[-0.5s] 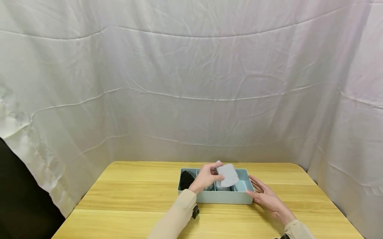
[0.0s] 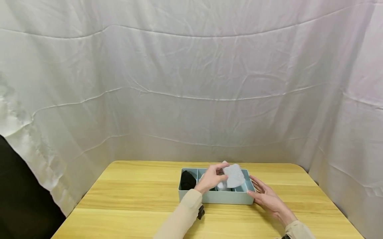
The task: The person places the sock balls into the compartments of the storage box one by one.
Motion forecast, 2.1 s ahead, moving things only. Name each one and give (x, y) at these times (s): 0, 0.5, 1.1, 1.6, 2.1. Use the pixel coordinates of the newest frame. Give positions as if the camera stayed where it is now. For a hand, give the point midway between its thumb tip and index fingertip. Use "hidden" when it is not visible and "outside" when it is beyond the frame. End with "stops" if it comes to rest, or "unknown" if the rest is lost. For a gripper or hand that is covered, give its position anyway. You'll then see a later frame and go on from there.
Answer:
light gray sock ball: (234, 176) (238, 177) (242, 179) stops
left hand: (230, 170) (235, 171) (238, 173) stops

